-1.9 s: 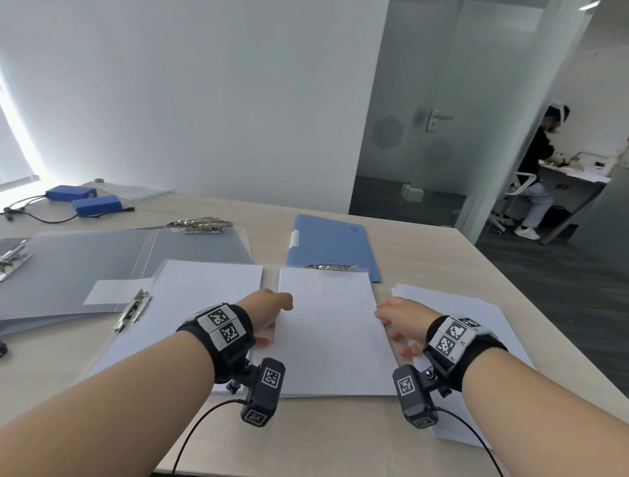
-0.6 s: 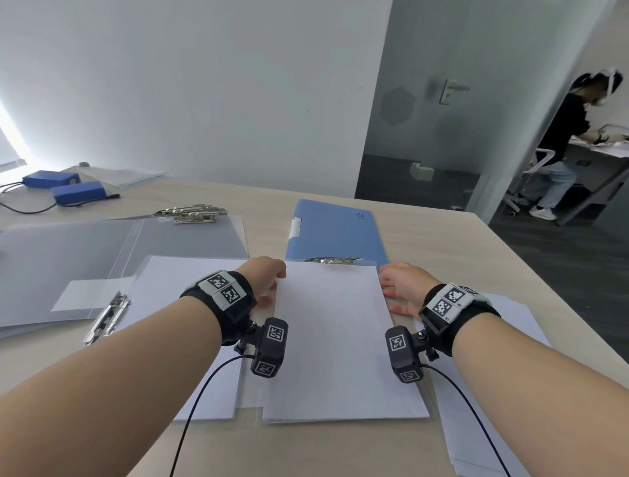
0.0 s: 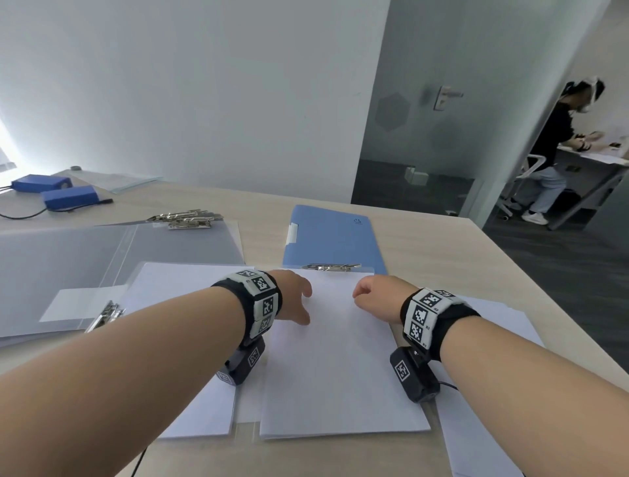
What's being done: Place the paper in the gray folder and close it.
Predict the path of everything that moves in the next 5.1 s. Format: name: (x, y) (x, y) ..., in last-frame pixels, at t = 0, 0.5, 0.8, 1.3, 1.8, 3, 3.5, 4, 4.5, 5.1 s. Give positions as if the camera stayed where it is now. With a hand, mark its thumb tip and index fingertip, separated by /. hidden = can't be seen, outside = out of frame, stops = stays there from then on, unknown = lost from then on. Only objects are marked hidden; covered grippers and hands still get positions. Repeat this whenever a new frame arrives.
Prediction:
translucent clip folder with red label: (258, 346) (258, 346) (258, 346) (258, 346) (258, 346) (253, 348) (250, 352) (242, 376) (338, 333) (332, 325)
white paper stack: (336, 346) (336, 346) (336, 346) (336, 346) (336, 346) (336, 346) (336, 346) (336, 346) (336, 346) (370, 397)
left hand: (310, 317)/(309, 290) (310, 327)/(307, 296) (312, 325)/(305, 298) (312, 324)/(305, 299) (312, 323)/(307, 297) (119, 358)/(114, 344) (93, 340)/(90, 328) (185, 247)/(182, 211) (299, 347)/(272, 321) (281, 344)/(280, 334)
right hand: (360, 295)/(354, 300) (356, 266)/(351, 264) (333, 265)/(316, 250) (335, 283)/(303, 259) (325, 292)/(304, 264) (341, 348)/(347, 328) (379, 324)/(384, 324) (366, 321)/(380, 322) (397, 299)/(393, 315) (382, 337)/(389, 345)

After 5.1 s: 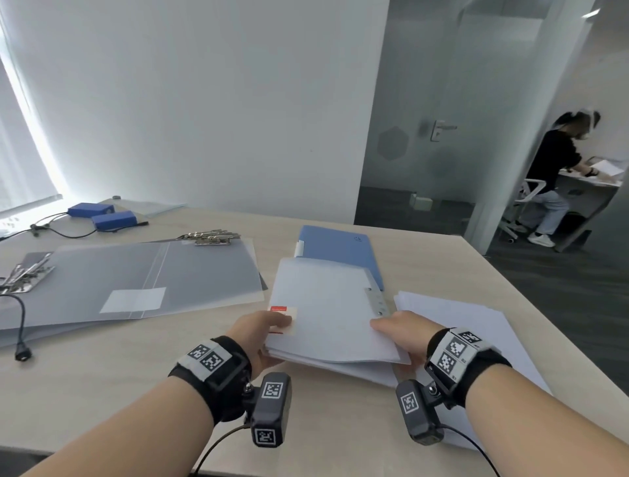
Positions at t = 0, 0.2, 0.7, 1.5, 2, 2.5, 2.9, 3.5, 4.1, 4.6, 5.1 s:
translucent clip folder with red label: (330, 315) (325, 288) (334, 251) (326, 253) stops
white paper stack: (470, 346) (470, 346) (470, 346) (470, 346) (470, 346) (488, 379) (485, 382) (493, 385) (489, 342) (382, 270) (350, 289)
left hand: (289, 327)/(288, 321) (284, 311)/(290, 293) (305, 256)/(303, 255) (338, 253)/(337, 246) (436, 354)/(413, 345) (439, 368)/(427, 335) (441, 367)/(421, 337) (440, 366)/(424, 334) (431, 299)/(424, 295) (336, 246)/(337, 247) (306, 299)/(308, 284)
right hand: (371, 323)/(379, 334) (370, 317)/(373, 318) (382, 284)/(371, 279) (405, 252)/(397, 250) (544, 349)/(544, 359) (547, 366)/(545, 382) (547, 371)/(553, 385) (540, 371)/(540, 377) (543, 326)/(532, 316) (414, 281)/(407, 272) (375, 306)/(367, 294)

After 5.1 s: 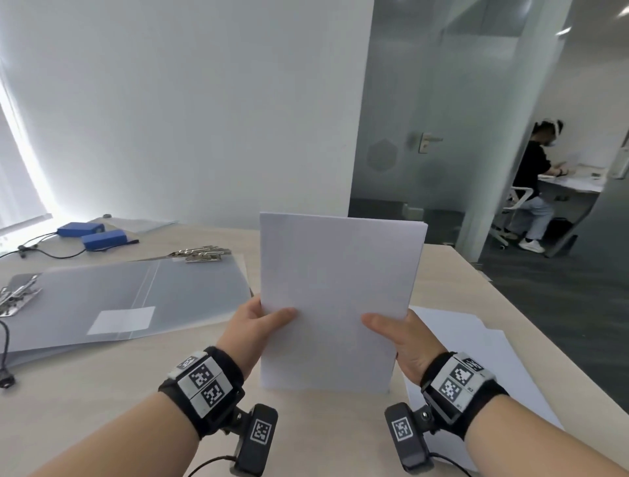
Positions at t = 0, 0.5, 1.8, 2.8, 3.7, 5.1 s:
white paper stack: (336, 303) (335, 307) (333, 294) (362, 279) (445, 274) (218, 332)
clear folder with metal clips: (136, 294) (136, 294) (136, 294) (140, 290) (258, 357) (242, 331)
left hand: (294, 314)/(296, 300) (302, 330)/(303, 318) (279, 293)/(271, 315) (215, 277)/(212, 287) (380, 377)/(372, 357) (130, 340)/(147, 331)
right hand: (360, 320)/(354, 307) (359, 320)/(353, 306) (354, 303)/(349, 303) (374, 293)/(370, 291) (468, 295)/(461, 290) (230, 338)/(228, 341)

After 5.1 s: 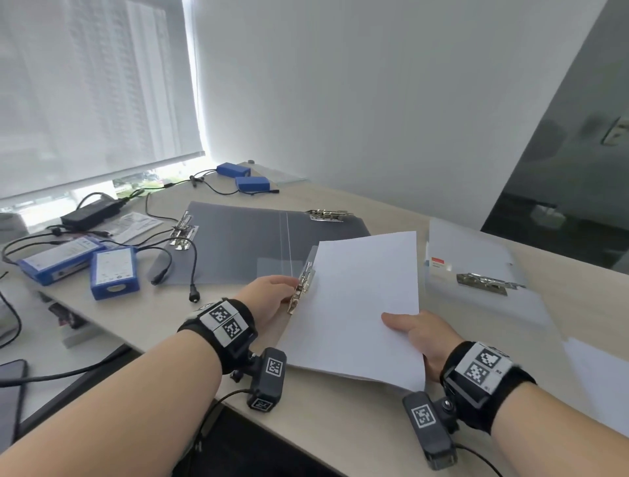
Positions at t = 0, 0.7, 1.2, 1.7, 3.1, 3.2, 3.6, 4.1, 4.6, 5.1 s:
left hand: (290, 291)/(304, 288) (293, 291)/(306, 286) (294, 290)/(307, 286) (296, 290)/(307, 286) (295, 261)/(298, 265) (295, 268)/(294, 272) (299, 290)/(299, 289) (301, 302)/(294, 284) (299, 299)/(295, 287) (377, 286)/(379, 293)
right hand: (383, 321)/(376, 322) (411, 315)/(409, 328) (412, 324)/(410, 322) (413, 322)/(408, 320) (422, 325)/(411, 319) (422, 324)/(411, 319) (423, 325)/(410, 318) (424, 326)/(412, 317) (426, 326)/(412, 318) (457, 327)/(443, 327)

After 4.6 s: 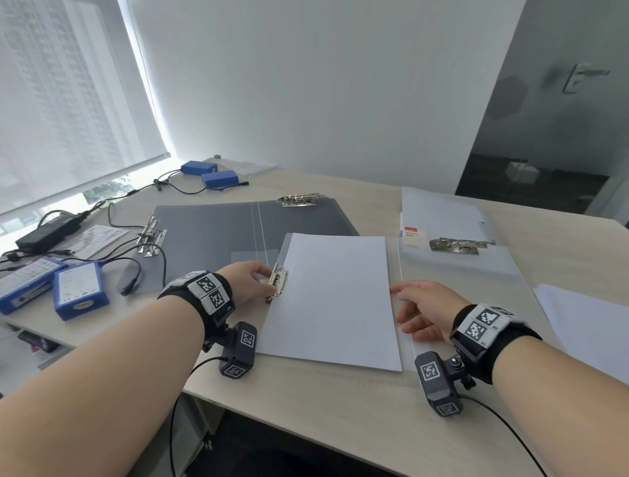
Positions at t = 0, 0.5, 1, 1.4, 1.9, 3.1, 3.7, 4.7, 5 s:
white paper stack: (588, 328) (588, 328) (588, 328) (588, 328) outside outside outside outside outside
left hand: (276, 288)/(271, 277) (346, 263)/(349, 269) (591, 339)/(610, 343) outside/(608, 376) outside/(621, 363) outside/(612, 292) outside outside outside
right hand: (401, 294)/(388, 289) (427, 290)/(416, 293) outside outside outside outside outside outside outside

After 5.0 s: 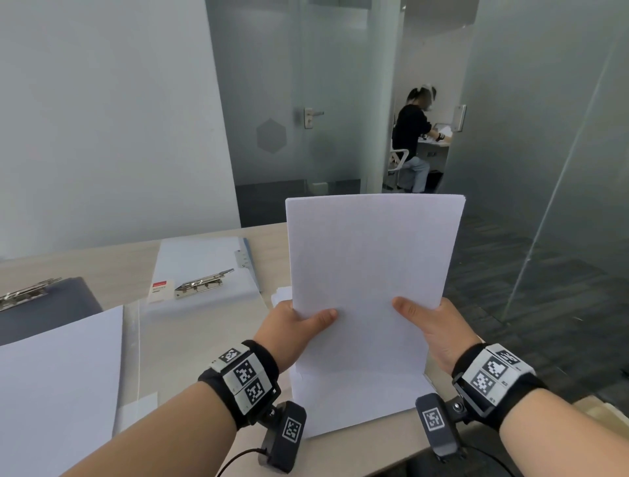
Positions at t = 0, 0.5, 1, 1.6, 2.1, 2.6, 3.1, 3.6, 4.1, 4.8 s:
white paper stack: (369, 287) (273, 328) (211, 359) (207, 353) (203, 353) stops
left hand: (334, 311)/(333, 303) (245, 331)/(244, 333) (157, 382)/(164, 381) (150, 355)/(156, 356) (154, 345)/(155, 338) (166, 323)/(168, 310) (188, 354)/(196, 323) stops
right hand: (399, 302)/(391, 285) (321, 308)/(315, 303) (267, 338)/(268, 335) (269, 331)/(266, 307) (271, 329)/(264, 314) (240, 308)/(242, 307) (223, 292)/(224, 296) (205, 278)/(194, 271) (204, 299)/(175, 288) (199, 315)/(177, 291)

